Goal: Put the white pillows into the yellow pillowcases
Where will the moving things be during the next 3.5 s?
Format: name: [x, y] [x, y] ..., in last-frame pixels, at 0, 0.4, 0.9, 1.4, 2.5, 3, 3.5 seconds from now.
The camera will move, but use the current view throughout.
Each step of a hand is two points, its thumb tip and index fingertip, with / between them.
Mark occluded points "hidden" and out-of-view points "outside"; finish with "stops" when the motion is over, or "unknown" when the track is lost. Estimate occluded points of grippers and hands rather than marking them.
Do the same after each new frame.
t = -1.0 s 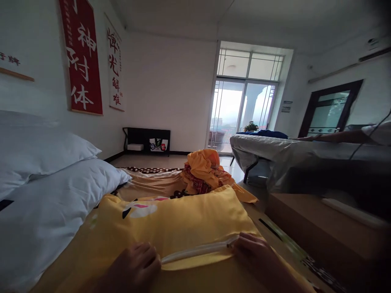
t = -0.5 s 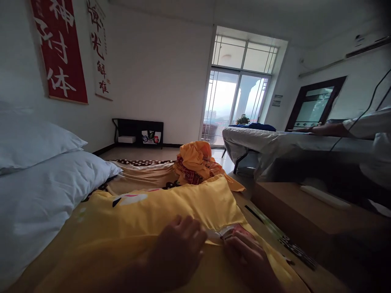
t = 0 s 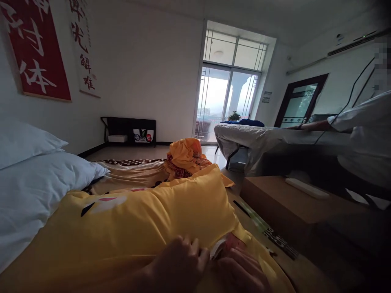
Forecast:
pillow in yellow cartoon pillowcase: [147, 240] [147, 242] [146, 242] [146, 243] [157, 261] [154, 239] [152, 246]
left hand: [200, 263]/[198, 262] [200, 268]/[200, 271] [205, 268]/[203, 278] [204, 273]/[203, 279] unknown
right hand: [227, 262]/[224, 277] [238, 258]/[236, 272] [241, 248]/[238, 256] [242, 239]/[242, 248] [234, 212]/[230, 217] [227, 198]/[224, 201] [199, 201]/[200, 192]

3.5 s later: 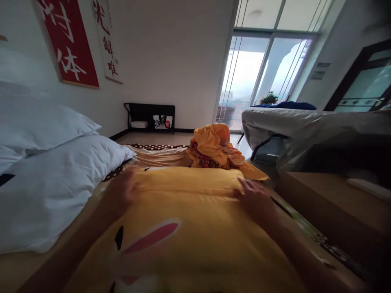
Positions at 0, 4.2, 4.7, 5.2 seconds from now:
pillow in yellow cartoon pillowcase: [186, 232] [187, 225] [188, 217] [189, 213]

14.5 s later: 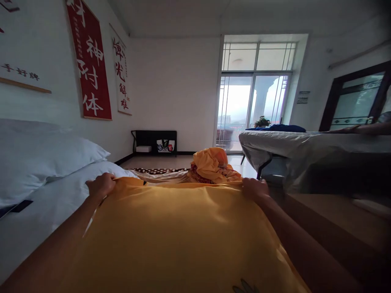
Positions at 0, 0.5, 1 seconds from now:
left hand: [115, 180]/[116, 179] [172, 199]/[170, 201] [136, 195]/[136, 193]
right hand: [244, 185]/[244, 185] [203, 201]/[203, 203] [230, 205]/[230, 203]

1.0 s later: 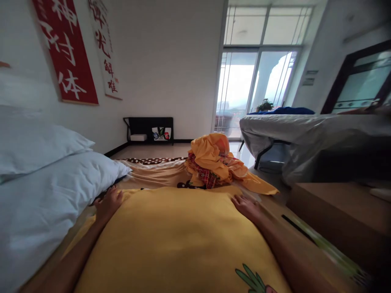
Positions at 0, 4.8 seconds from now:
pillow in yellow cartoon pillowcase: [180, 244] [181, 236]

